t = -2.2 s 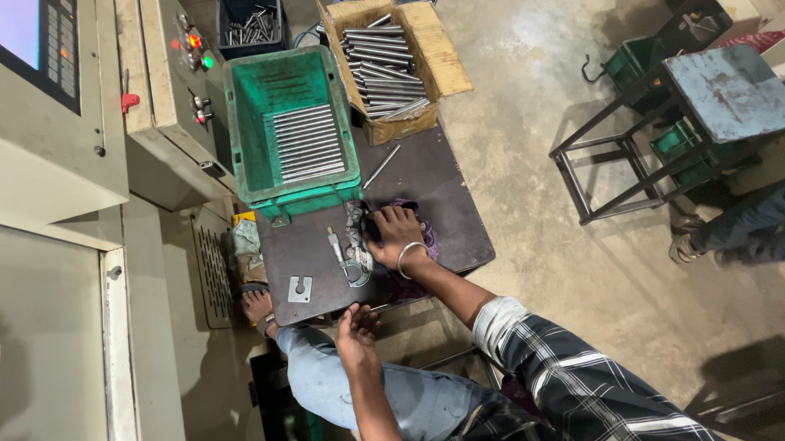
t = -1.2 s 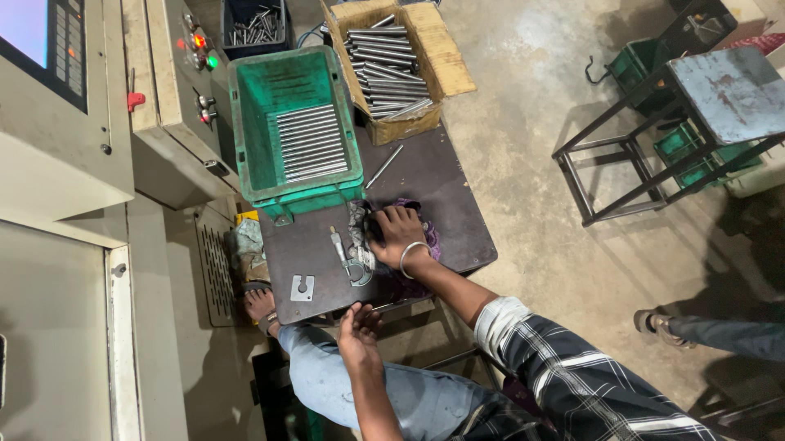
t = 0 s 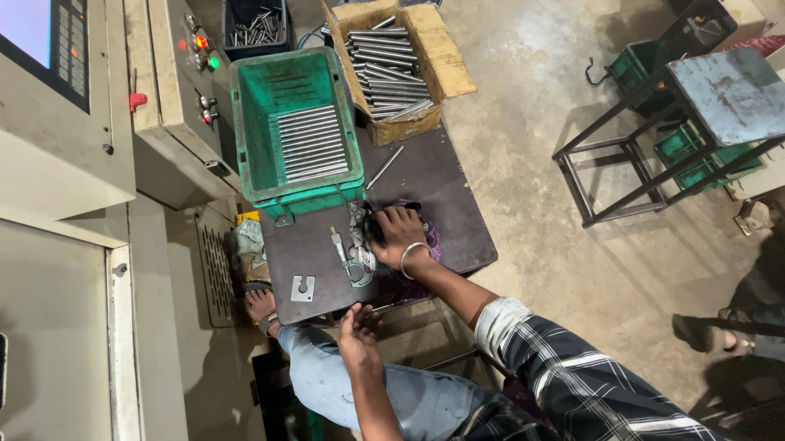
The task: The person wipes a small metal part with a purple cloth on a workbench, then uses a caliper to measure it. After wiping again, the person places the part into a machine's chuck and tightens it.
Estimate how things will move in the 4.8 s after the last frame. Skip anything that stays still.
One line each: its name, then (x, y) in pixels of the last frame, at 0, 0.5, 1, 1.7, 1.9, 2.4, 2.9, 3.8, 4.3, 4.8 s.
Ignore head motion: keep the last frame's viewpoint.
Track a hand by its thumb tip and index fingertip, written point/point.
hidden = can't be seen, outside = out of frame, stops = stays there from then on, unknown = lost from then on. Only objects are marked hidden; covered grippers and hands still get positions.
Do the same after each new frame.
left hand: (348, 314)/(358, 306) (349, 314)/(359, 305) (348, 313)/(358, 305) (352, 308)/(362, 301) (351, 309)/(360, 301) (352, 307)/(360, 300) (344, 295)/(347, 289) (331, 304)/(345, 289) (347, 304)/(354, 294) (348, 308)/(348, 293)
right hand: (372, 238)/(379, 218) (372, 238)/(379, 218) (372, 242)/(378, 220) (366, 247)/(378, 225) (366, 241)/(375, 223) (368, 242)/(377, 216) (370, 238)/(379, 216) (548, 318)/(561, 308) (514, 269)/(510, 269) (683, 236)/(677, 240)

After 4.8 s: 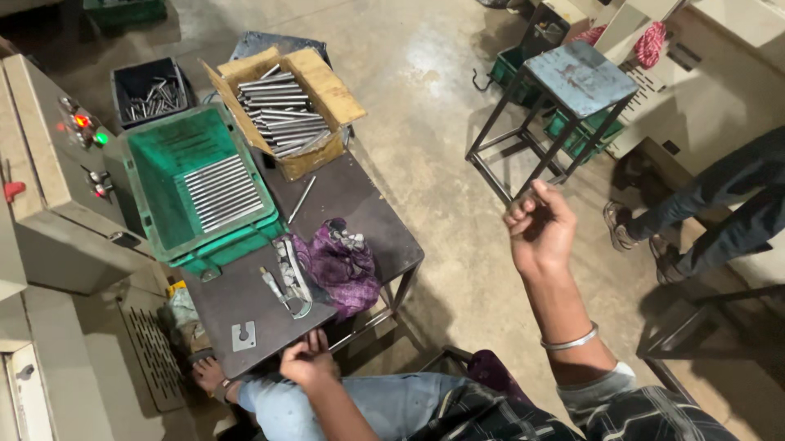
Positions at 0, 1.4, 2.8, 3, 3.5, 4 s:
right hand: (538, 189)/(536, 194) (336, 233)/(341, 218) (315, 267)/(326, 262) stops

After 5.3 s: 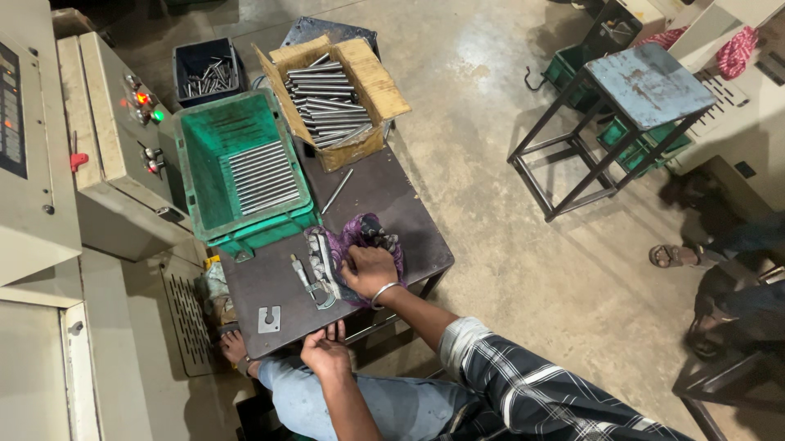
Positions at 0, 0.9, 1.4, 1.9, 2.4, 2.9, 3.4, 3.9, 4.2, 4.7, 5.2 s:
left hand: (317, 326)/(313, 309) (318, 325)/(314, 310) (316, 327)/(311, 311) (320, 328)/(314, 313) (318, 327)/(315, 314) (340, 317)/(349, 310) (349, 315)/(347, 321) (337, 317)/(342, 314) (351, 311)/(353, 314) (367, 307)/(376, 307) (375, 301)/(383, 302)

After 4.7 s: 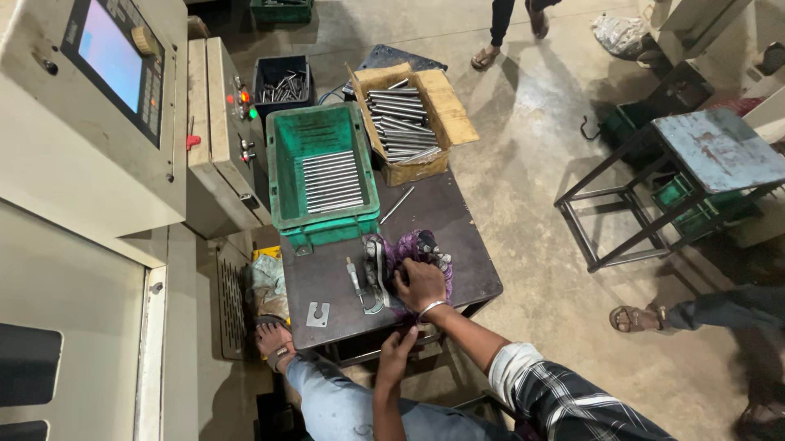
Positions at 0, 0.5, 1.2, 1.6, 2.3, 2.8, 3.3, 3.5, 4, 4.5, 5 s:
purple patterned cloth: (412, 263) (414, 264) (421, 268) (420, 268) (419, 268) (420, 269) (421, 270) (421, 270) (418, 274) (409, 283) (391, 394)
left hand: (415, 325)/(422, 327) (422, 321)/(428, 323) (420, 325)/(412, 327) (424, 324)/(413, 332) (412, 323)/(409, 326) (417, 328)/(405, 331) (416, 329)/(409, 330) (411, 329)/(407, 323) (401, 324)/(400, 325) (376, 321)/(393, 314) (412, 357)/(428, 339)
right hand: (393, 270)/(405, 271) (395, 270)/(405, 269) (399, 270)/(408, 271) (398, 269)/(411, 272) (398, 269)/(411, 272) (398, 269)/(411, 273) (398, 269)/(410, 273) (398, 269)/(411, 273) (394, 291)/(397, 263) (424, 279)/(420, 259) (385, 397)/(385, 376)

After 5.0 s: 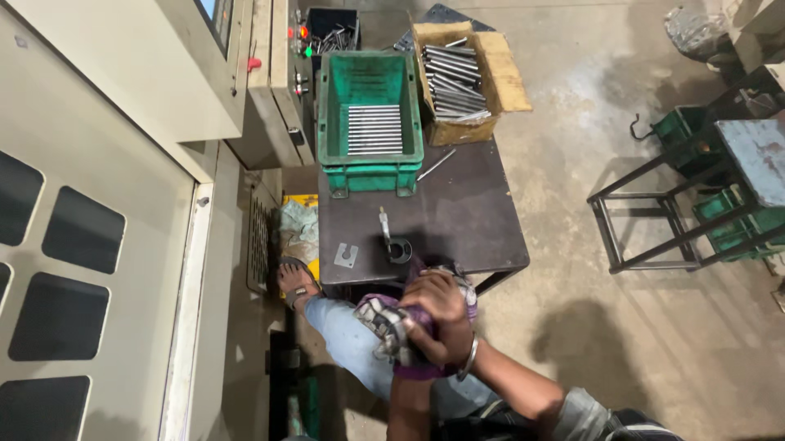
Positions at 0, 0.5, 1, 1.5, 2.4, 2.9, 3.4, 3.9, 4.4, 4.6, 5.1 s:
purple patterned cloth: (407, 328) (453, 314) (394, 317) (358, 328) (389, 328) (380, 328) (376, 330) (373, 331) (373, 334) (374, 334) (416, 310)
left hand: (430, 302)/(447, 290) (371, 309)/(404, 291) (372, 321)/(404, 299) (336, 323)/(363, 294) (359, 309)/(382, 287) (364, 312)/(385, 291) (372, 321)/(393, 301) (376, 323)/(395, 305) (377, 324)/(394, 305) (375, 321)/(391, 301) (384, 312)/(401, 291)
right hand: (406, 324)/(407, 306) (432, 294)/(436, 276) (360, 364)/(362, 301) (377, 380)/(373, 336) (375, 362)/(403, 374) (381, 352)/(392, 355) (376, 353)/(383, 363) (373, 355)/(390, 370) (375, 356)/(392, 371) (380, 356)/(396, 368) (384, 356)/(375, 318)

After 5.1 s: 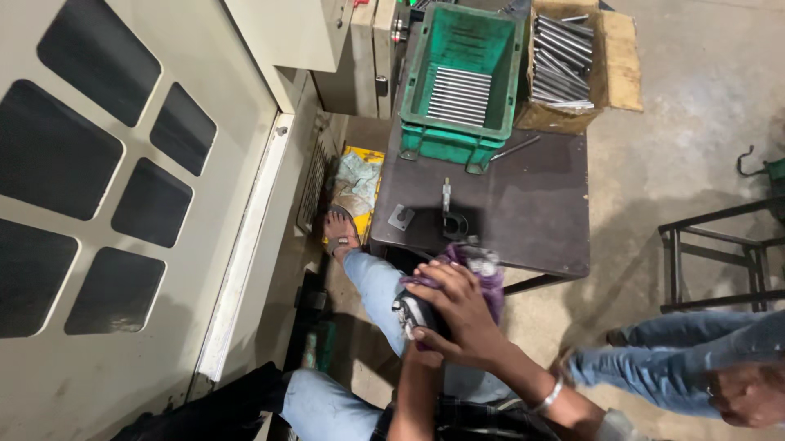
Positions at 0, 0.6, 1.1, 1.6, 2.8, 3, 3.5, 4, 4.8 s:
purple patterned cloth: (456, 292) (547, 219) (539, 206) (545, 204) stops
left hand: (422, 284)/(443, 268) (451, 292)/(486, 285) (434, 261)/(451, 262) (429, 240)/(437, 237) (458, 240)/(451, 226) (456, 239)/(448, 225) (461, 245)/(453, 237) (462, 247)/(456, 232) (457, 242)/(442, 232)
right hand: (419, 326)/(418, 288) (489, 220)/(500, 202) (475, 201)/(491, 171) (482, 196)/(493, 170) (486, 202)/(496, 174) stops

